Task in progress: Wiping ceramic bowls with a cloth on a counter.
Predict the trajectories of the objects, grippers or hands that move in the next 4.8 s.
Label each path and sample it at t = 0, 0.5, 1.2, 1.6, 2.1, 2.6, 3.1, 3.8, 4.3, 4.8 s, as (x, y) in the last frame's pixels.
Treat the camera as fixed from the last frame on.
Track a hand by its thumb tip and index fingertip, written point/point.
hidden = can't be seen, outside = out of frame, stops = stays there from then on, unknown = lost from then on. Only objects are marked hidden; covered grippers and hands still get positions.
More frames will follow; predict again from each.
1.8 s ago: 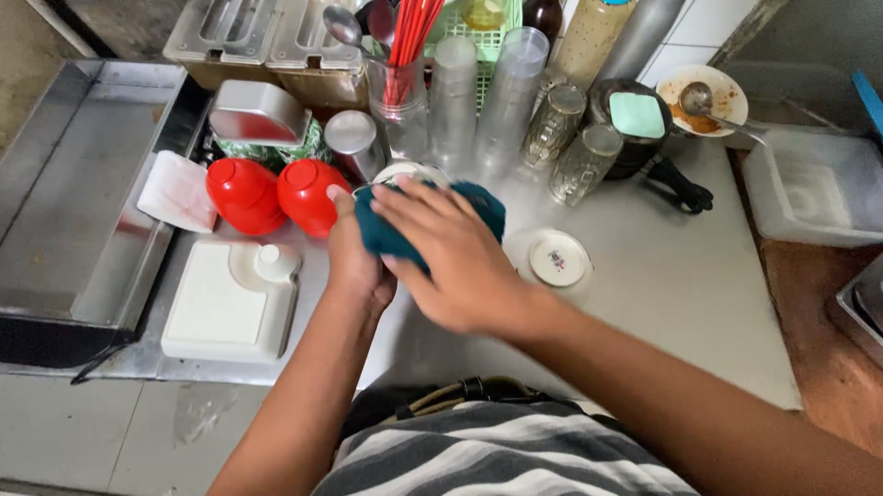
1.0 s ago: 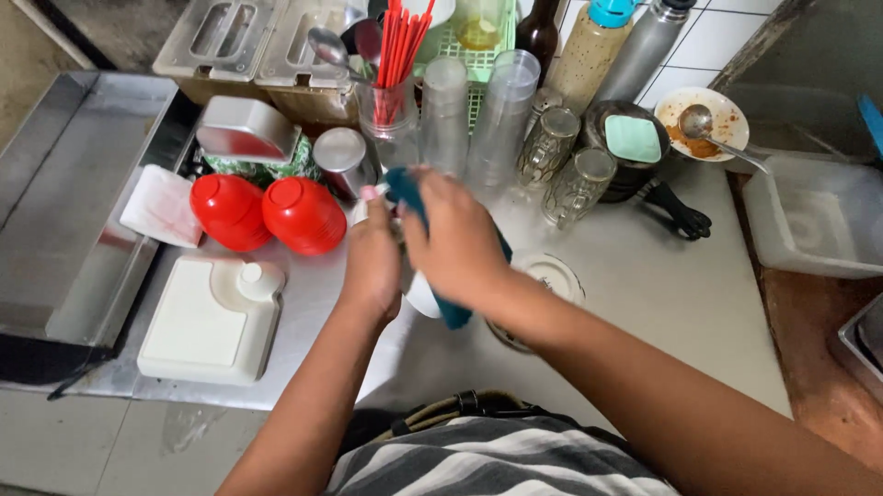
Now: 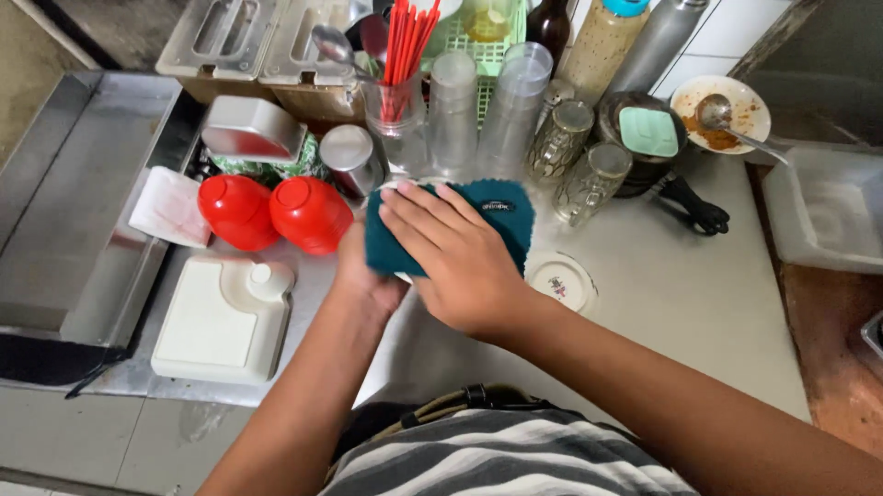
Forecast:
teal cloth: (448, 227) (439, 250) (492, 250) (496, 248) (492, 216) (445, 227) (448, 249) (452, 230) (447, 234) (467, 239)
white ceramic rooster bowl: (418, 234) (415, 232) (441, 258) (444, 274) (435, 270) (425, 279) (423, 275) (433, 272) (431, 271) (426, 263)
left hand: (372, 203)/(401, 195) (364, 211)/(401, 195) (391, 206)/(425, 205) (393, 220)/(429, 224) (379, 221)/(414, 221) (381, 221)/(415, 221) (379, 217)/(414, 213) (390, 213)/(425, 223) (380, 220)/(415, 219) (368, 219)/(404, 216)
right hand: (418, 279)/(394, 209) (453, 246)/(459, 201) (460, 206)/(458, 192) (469, 212)/(461, 214) (473, 192)/(473, 181) (444, 236)/(424, 202) (415, 273)/(417, 220) (445, 217)/(444, 190) (415, 252)/(409, 213) (453, 231)/(467, 218)

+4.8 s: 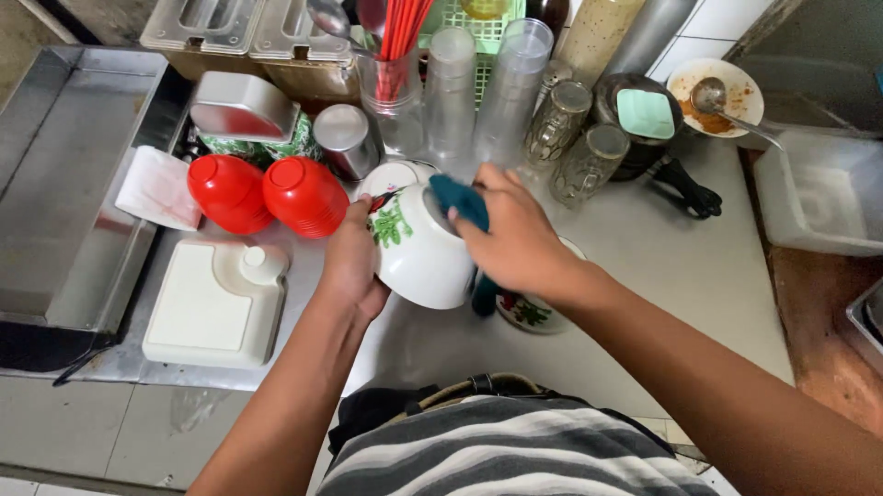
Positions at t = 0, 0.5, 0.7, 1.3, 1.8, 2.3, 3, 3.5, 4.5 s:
teal cloth: (468, 220) (464, 242) (471, 227) (473, 283) (463, 265) (464, 249) (451, 216) (445, 200) (407, 223)
white ceramic rooster bowl: (425, 247) (422, 251) (427, 249) (416, 258) (414, 249) (408, 248) (427, 252) (430, 244) (393, 265)
left hand: (367, 200)/(404, 199) (368, 206)/(404, 202) (371, 205)/(405, 205) (370, 219)/(406, 213) (362, 207)/(396, 203) (355, 197)/(389, 199) (392, 191)/(419, 213) (380, 177)/(408, 216) (363, 190)/(400, 203)
right hand: (454, 212)/(468, 200) (478, 261)/(445, 218) (484, 233)/(453, 188) (457, 256)/(428, 231) (449, 229)/(423, 196) (456, 221)/(435, 176) (423, 199)/(417, 160) (451, 157)/(448, 140) (393, 254)/(403, 172)

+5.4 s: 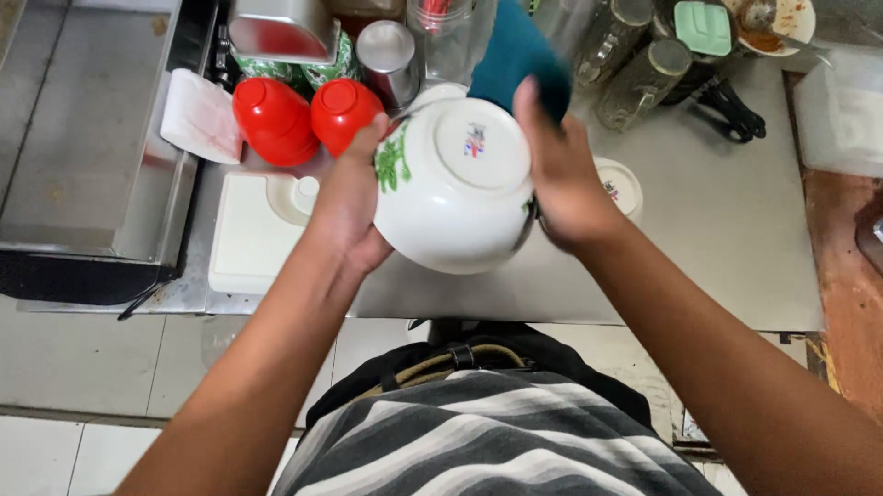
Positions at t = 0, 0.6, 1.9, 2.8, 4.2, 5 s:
teal cloth: (521, 66) (533, 157) (546, 162) (579, 144) (596, 138) (605, 115)
white ceramic rooster bowl: (453, 186) (455, 159) (467, 161) (496, 164) (514, 144) (523, 109)
left hand: (383, 121)/(430, 125) (376, 126)/(425, 109) (407, 140)/(439, 124) (445, 89)/(482, 120) (461, 78)/(492, 85) (456, 77)/(505, 78)
right hand: (504, 111)/(506, 130) (563, 119)/(509, 110) (564, 123)/(517, 122) (578, 96)/(535, 108) (614, 80)/(556, 86) (630, 61)/(578, 60)

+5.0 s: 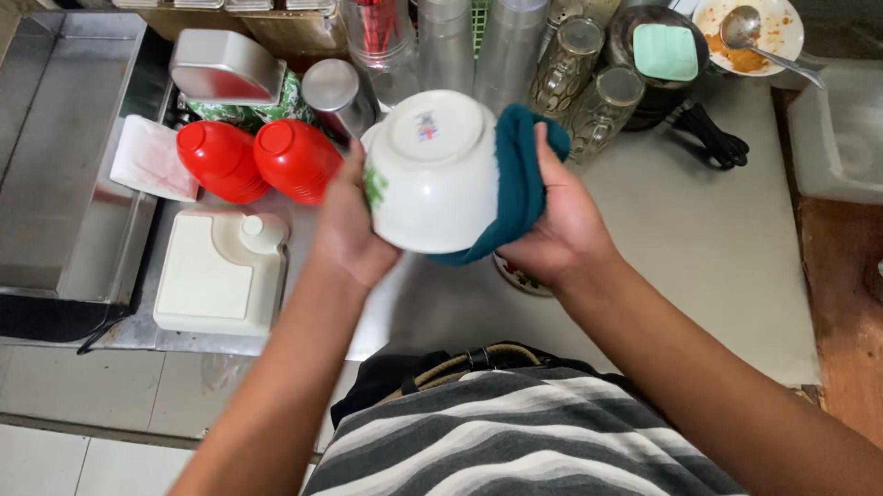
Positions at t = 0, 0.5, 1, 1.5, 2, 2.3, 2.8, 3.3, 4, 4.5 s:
teal cloth: (519, 179) (520, 177) (524, 182) (526, 199) (525, 205) (512, 185) (548, 120) (540, 161) (551, 139) (427, 147)
white ceramic rooster bowl: (435, 172) (440, 170) (444, 181) (448, 197) (447, 204) (435, 184) (428, 206) (416, 174) (426, 201) (434, 219)
left hand: (363, 141)/(424, 137) (374, 147)/(432, 138) (375, 163)/(420, 149) (379, 176)/(423, 170) (380, 157)/(425, 157) (368, 157)/(422, 149) (362, 145)/(410, 143) (363, 128)/(409, 168) (391, 139)/(417, 186) (374, 151)/(412, 189)
right hand: (539, 124)/(487, 122) (542, 126)/(491, 123) (530, 128)/(487, 130) (539, 144)/(485, 146) (536, 141)/(489, 145) (526, 129)/(488, 130) (566, 86)/(551, 77) (618, 85)/(557, 95) (578, 102)/(531, 106) (451, 168)/(443, 162)

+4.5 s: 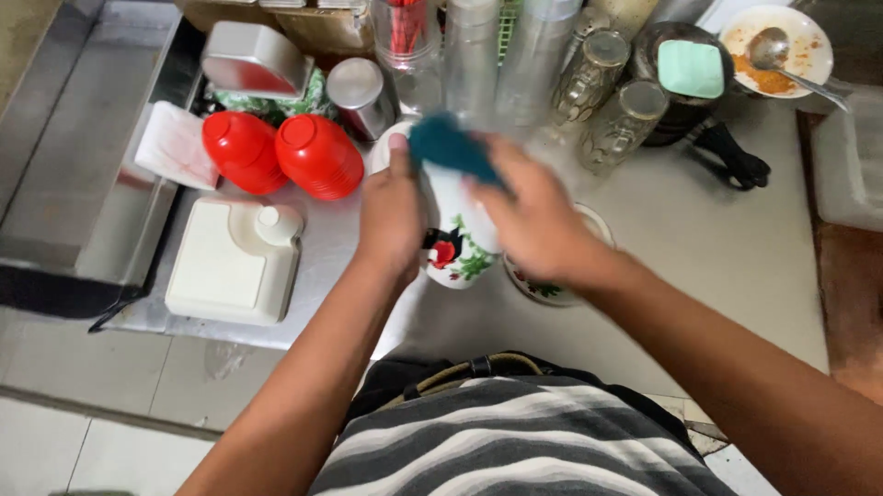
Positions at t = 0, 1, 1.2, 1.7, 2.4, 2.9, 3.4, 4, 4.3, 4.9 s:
teal cloth: (455, 149) (525, 254) (535, 270) (564, 274) (480, 175) (478, 217) (452, 260) (428, 244) (432, 270) (438, 261)
white ceramic rooster bowl: (455, 220) (483, 172) (476, 179) (493, 192) (459, 188) (442, 198) (454, 213) (459, 223) (454, 230) (448, 222)
left hand: (401, 150)/(434, 190) (511, 212)/(506, 201) (522, 252)/(492, 233) (417, 157)/(487, 160) (390, 155)/(465, 154) (374, 169)/(437, 170) (386, 177)/(447, 174) (389, 198)/(429, 198) (386, 199)/(435, 197) (396, 195)/(437, 192)
right hand: (478, 170)/(468, 164) (547, 133)/(495, 148) (530, 192)/(507, 197) (518, 206)/(519, 204) (445, 211)/(443, 160) (442, 241)/(440, 219) (418, 341)/(416, 267) (387, 293)/(399, 224) (399, 343)/(423, 295) (410, 249)/(405, 238)

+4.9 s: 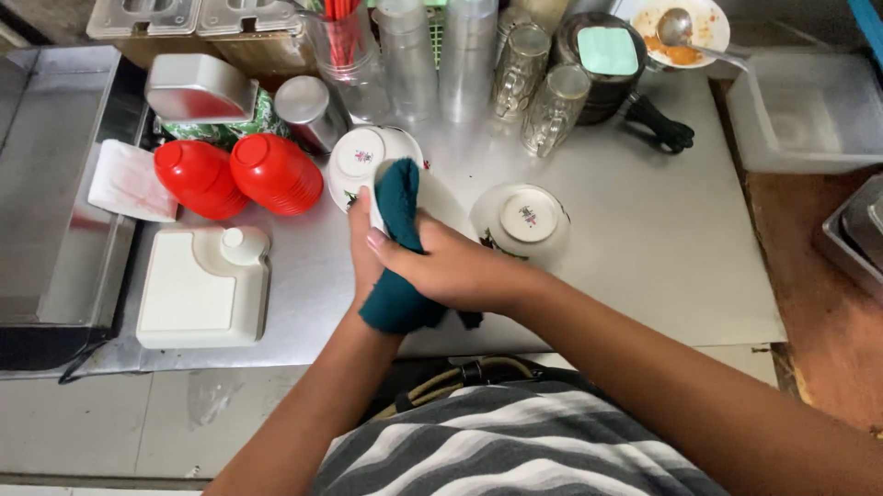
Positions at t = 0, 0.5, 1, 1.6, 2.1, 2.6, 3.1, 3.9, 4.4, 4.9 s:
teal cloth: (402, 248) (556, 212) (609, 281) (618, 270) (594, 175) (454, 173) (422, 186) (421, 212) (469, 199) (393, 209)
white ceramic rooster bowl: (414, 220) (433, 220) (548, 207) (531, 214) (524, 249) stops
white ceramic rooster bowl: (368, 163) (368, 163) (368, 163) (368, 163) (368, 163) (378, 195) (372, 194) (373, 208) (371, 229) (381, 277)
left hand: (359, 196)/(399, 191) (400, 179)/(427, 182) (584, 243)/(583, 169) (559, 255)/(569, 188) (505, 178)/(470, 136) (347, 187)/(333, 209) (357, 185)/(335, 204) (328, 184)/(345, 198) (291, 196)/(340, 190) (313, 215)/(344, 226)
right hand: (372, 236)/(369, 231) (549, 184)/(526, 185) (607, 205)/(593, 232) (582, 230)/(600, 219) (596, 146)/(589, 134) (446, 141)/(440, 135) (417, 167)/(413, 157) (416, 196)/(409, 194) (459, 198)/(449, 190) (381, 218)/(379, 218)

